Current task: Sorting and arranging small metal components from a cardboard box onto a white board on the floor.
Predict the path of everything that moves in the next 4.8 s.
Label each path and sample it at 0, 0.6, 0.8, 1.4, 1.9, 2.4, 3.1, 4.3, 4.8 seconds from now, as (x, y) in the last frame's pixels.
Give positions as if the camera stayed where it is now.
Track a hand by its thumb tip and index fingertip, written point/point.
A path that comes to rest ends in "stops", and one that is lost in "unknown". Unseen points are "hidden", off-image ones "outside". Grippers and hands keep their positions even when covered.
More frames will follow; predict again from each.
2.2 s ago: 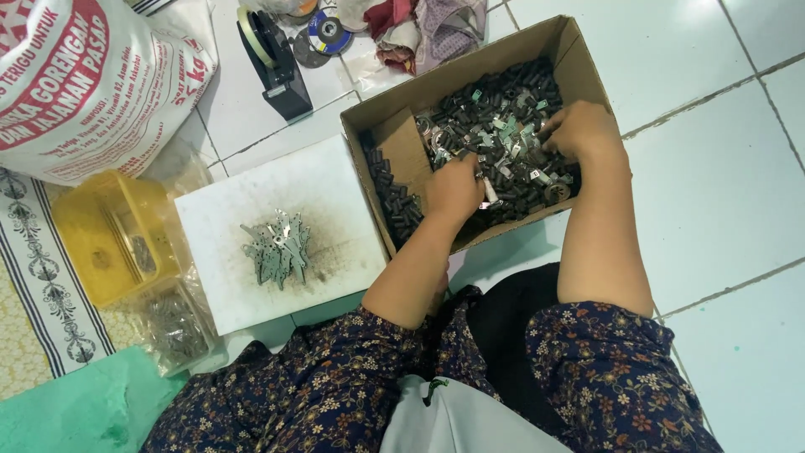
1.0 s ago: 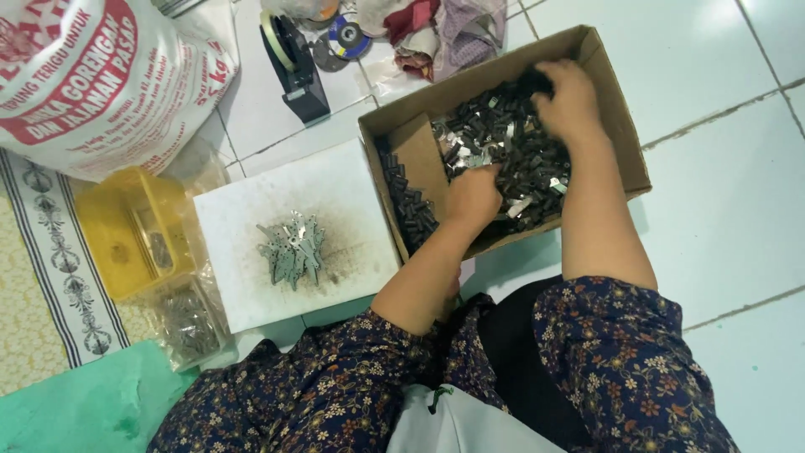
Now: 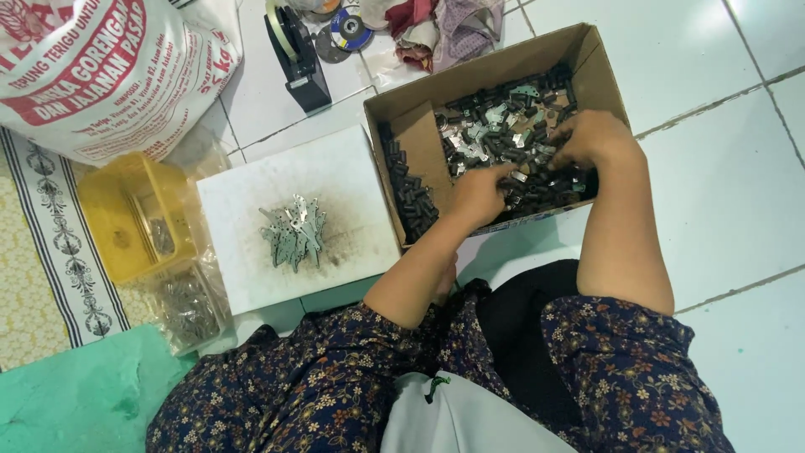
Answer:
bunch of flat metal pieces: hidden (453, 166) (448, 162) (441, 159) (436, 165) (452, 164) (436, 154) (277, 211) hidden
left hand: (498, 193)/(510, 168) (450, 147)/(452, 130) (442, 144)/(442, 128) (442, 145)/(441, 136) (435, 159)/(434, 145) (449, 162)/(446, 146) (433, 135)/(430, 133) (233, 189)/(231, 174) (408, 176)/(406, 156)
right hand: (554, 170)/(555, 143) (525, 121)/(529, 100) (534, 122)/(530, 109) (489, 143)/(498, 138) (494, 144)/(504, 130) (510, 115)/(511, 107) (439, 160)/(443, 154) (295, 226)/(294, 204) (467, 165)/(466, 144)

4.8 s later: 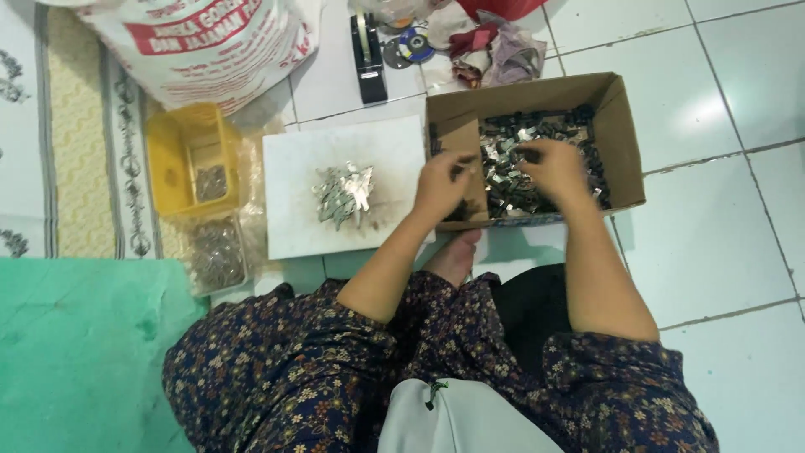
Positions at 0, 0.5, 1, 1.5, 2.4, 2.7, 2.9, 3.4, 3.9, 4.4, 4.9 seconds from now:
left hand: (470, 171)/(472, 154) (494, 190)/(498, 189) (524, 181)/(528, 161) (520, 214)/(534, 186) (521, 164)/(533, 148) (516, 154)/(528, 137) (524, 146)/(530, 129) (514, 154)/(513, 149) (486, 159)/(491, 163) (490, 154)/(491, 160) (482, 165)/(491, 155)
right hand: (521, 172)/(523, 155) (545, 204)/(545, 196) (570, 160)/(570, 134) (579, 194)/(586, 185) (584, 160)/(594, 130) (585, 160)/(589, 138) (586, 144)/(584, 130) (534, 179)/(537, 172) (532, 176)/(527, 148) (479, 198)/(476, 188) (564, 142)/(572, 120)

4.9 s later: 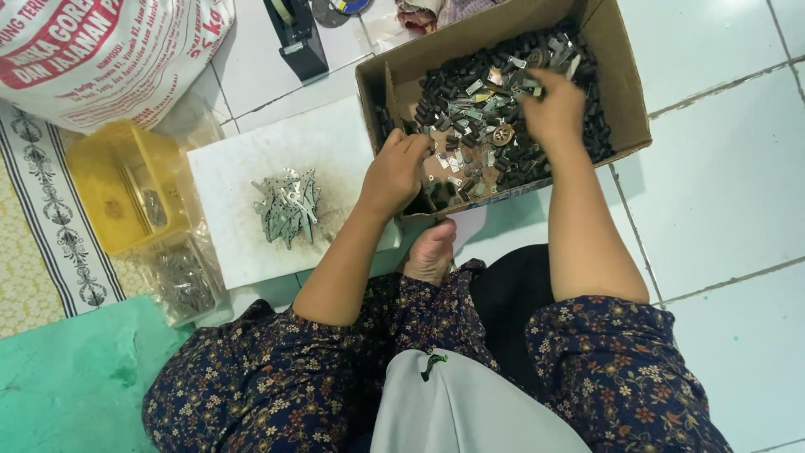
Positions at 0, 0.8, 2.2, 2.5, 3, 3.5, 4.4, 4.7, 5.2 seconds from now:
cardboard divider flap: (395, 113) (424, 100) stops
bunch of flat metal pieces: hidden hidden (474, 116) (478, 120) (463, 108) (491, 89) (466, 98) (501, 115) (493, 132)
left hand: (423, 158)/(430, 145) (466, 99)/(461, 104) (480, 121)/(479, 111) (482, 117)/(478, 110) (465, 106)/(463, 96) (492, 93)/(494, 86) (468, 103)/(464, 89) (497, 111)/(509, 109) (494, 110)/(504, 109)
right hand: (526, 100)/(532, 71) (522, 153)/(523, 129) (540, 109)/(537, 103) (537, 110)/(539, 101) (532, 125)/(525, 112) (507, 103)/(502, 94) (530, 125)/(522, 115) (522, 118)/(511, 96) (579, 84)/(584, 64)

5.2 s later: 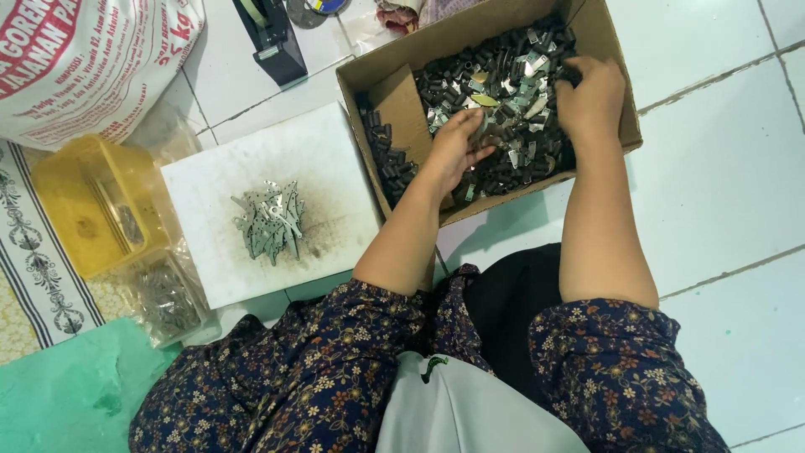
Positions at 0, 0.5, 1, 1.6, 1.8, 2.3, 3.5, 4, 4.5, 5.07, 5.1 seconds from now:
left hand: (478, 114)/(488, 112) (515, 158)/(515, 128) (465, 116)/(460, 89) (489, 157)/(480, 138) (476, 143)/(467, 132) (502, 182)/(479, 141) (470, 185)/(464, 183) (457, 160)/(456, 172) (484, 175)/(467, 146) (449, 113)/(439, 113) (444, 111)/(436, 111)
right hand: (564, 86)/(569, 65) (552, 128)/(551, 91) (522, 91)/(513, 68) (513, 142)/(523, 97) (505, 143)/(494, 124) (536, 142)/(562, 107) (533, 170)/(543, 154) (529, 151)/(531, 135) (515, 158)/(530, 141) (544, 86)/(558, 31) (538, 89)/(558, 30)

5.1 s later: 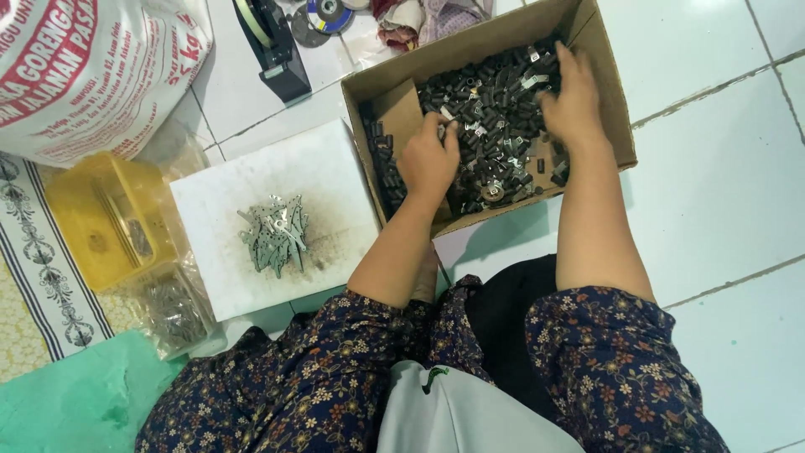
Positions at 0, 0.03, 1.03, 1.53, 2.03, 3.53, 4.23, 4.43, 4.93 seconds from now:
cardboard divider flap: (400, 116) (400, 116) (400, 116) (400, 116) (400, 116) (392, 132) stops
bunch of flat metal pieces: hidden hidden hidden hidden hidden (422, 172) (421, 170) (419, 171) (404, 172)
left hand: (451, 126)/(442, 126) (447, 124)/(439, 124) (487, 134)/(483, 113) (493, 184)/(494, 167) (470, 192)/(473, 174) (429, 185)/(420, 158) (426, 185)/(421, 164) (425, 186)/(421, 163) (414, 186)/(409, 161)
right hand: (546, 99)/(559, 46) (540, 103)/(559, 45) (556, 91)/(564, 50) (504, 125)/(493, 82) (535, 176)/(527, 160) (531, 114)/(524, 98) (475, 147)/(465, 118) (504, 127)/(504, 98) (497, 141)/(502, 136)

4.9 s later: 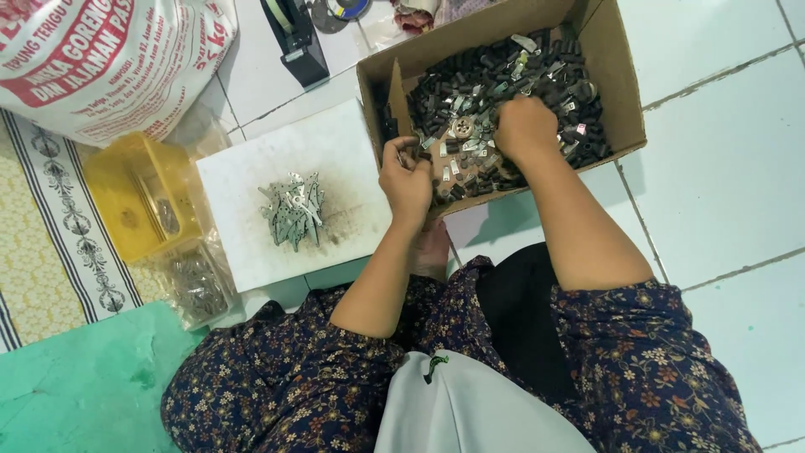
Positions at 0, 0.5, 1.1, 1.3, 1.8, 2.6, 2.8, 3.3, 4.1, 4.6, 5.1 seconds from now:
cardboard divider flap: (401, 111) (404, 117) (413, 124) (398, 118) stops
bunch of flat metal pieces: (410, 155) (410, 159) (410, 155) (406, 151) (347, 196) (290, 201) hidden hidden hidden hidden hidden
clear plastic bag: (208, 226) (208, 226) (208, 226) (208, 226) (208, 226) (208, 226) (208, 226) (208, 226) (208, 226) (198, 245) (138, 219)
left hand: (419, 169)/(415, 144) (417, 172)/(413, 149) (427, 167)/(415, 137) (413, 153)/(408, 132) (358, 193)/(353, 192) (281, 204)/(257, 185) (244, 211)/(224, 196) (192, 243)/(181, 230) (235, 232)/(230, 214) (182, 244)/(176, 239) (175, 272)/(141, 239)
right hand: (503, 127)/(508, 123) (456, 139)/(450, 123) (545, 88)/(548, 63) (457, 141)/(456, 130) (356, 215)/(361, 192) (303, 201)/(306, 187) (309, 199)/(308, 185) (218, 234)/(209, 227) (219, 225)/(239, 215) (197, 228)/(197, 224) (172, 203)/(171, 199)

